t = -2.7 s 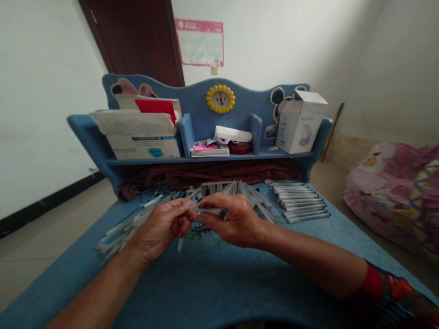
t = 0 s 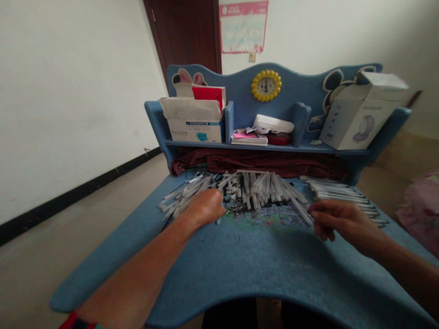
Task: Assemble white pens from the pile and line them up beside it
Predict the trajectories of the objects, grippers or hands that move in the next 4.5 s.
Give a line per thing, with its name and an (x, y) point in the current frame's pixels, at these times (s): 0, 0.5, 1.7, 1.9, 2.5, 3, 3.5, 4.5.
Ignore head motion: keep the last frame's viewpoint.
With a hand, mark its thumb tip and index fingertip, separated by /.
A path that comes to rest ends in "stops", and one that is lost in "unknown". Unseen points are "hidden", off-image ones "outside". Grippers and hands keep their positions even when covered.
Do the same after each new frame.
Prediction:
translucent white pen barrel: (220, 210) (220, 192) (221, 182) (221, 181) (233, 178) (241, 182) (245, 190) (246, 185)
thin pen ink refill: hidden hidden hidden (259, 219) (252, 171) (256, 171) (253, 171) (276, 208)
left hand: (224, 210)/(220, 212) (215, 205)/(215, 210) (225, 188)/(224, 190) (225, 186)/(224, 190) (229, 190)/(230, 191) (234, 193)/(235, 193) (236, 204)/(240, 202) (243, 202)/(241, 197)
right hand: (310, 214)/(309, 215) (268, 219)/(266, 224) (257, 216)/(254, 218) (253, 210)/(249, 214) (262, 175)/(262, 175) (276, 169)/(274, 173) (275, 172)/(277, 178) (281, 206)/(280, 209)

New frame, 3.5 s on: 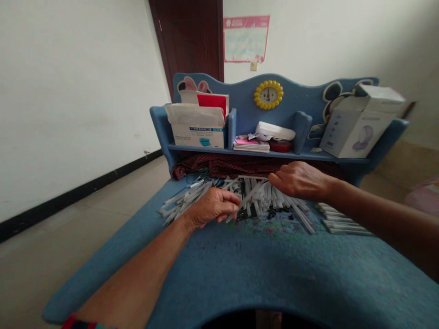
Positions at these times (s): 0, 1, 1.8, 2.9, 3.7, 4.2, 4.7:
translucent white pen barrel: (248, 196) (249, 191) (251, 194) (255, 197) (260, 211) stops
thin pen ink refill: (256, 177) (278, 215) (269, 200) hidden hidden hidden hidden
left hand: (239, 210)/(243, 208) (246, 208)/(244, 203) (247, 210)/(248, 209) (250, 217)/(251, 215) (251, 227)/(251, 225) (247, 223)/(249, 222) (245, 222)/(248, 222)
right hand: (278, 179)/(279, 185) (284, 213)/(282, 216) (264, 209)/(264, 206) (264, 189)/(264, 187) (274, 204)/(275, 203) (273, 204)/(276, 207) (269, 201)/(277, 210)

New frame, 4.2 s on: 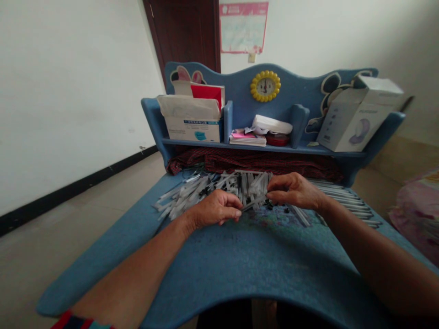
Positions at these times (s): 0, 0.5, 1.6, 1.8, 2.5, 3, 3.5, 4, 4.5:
right hand: (267, 198)/(270, 201) (264, 195)/(271, 204) (261, 196)/(270, 207) (260, 195)/(273, 211) (260, 196)/(270, 209) (262, 196)/(265, 202) (263, 195)/(267, 201) (262, 191)/(272, 205) (259, 199)/(270, 207)

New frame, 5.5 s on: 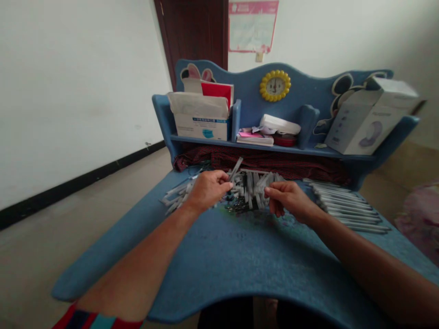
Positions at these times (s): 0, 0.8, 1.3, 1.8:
translucent white pen barrel: (235, 171) (214, 169) stops
left hand: (232, 186)/(231, 186) (220, 172)/(216, 176) stops
right hand: (263, 189)/(268, 201) (241, 193)/(239, 195) (233, 194)/(230, 195) (241, 188)/(243, 185)

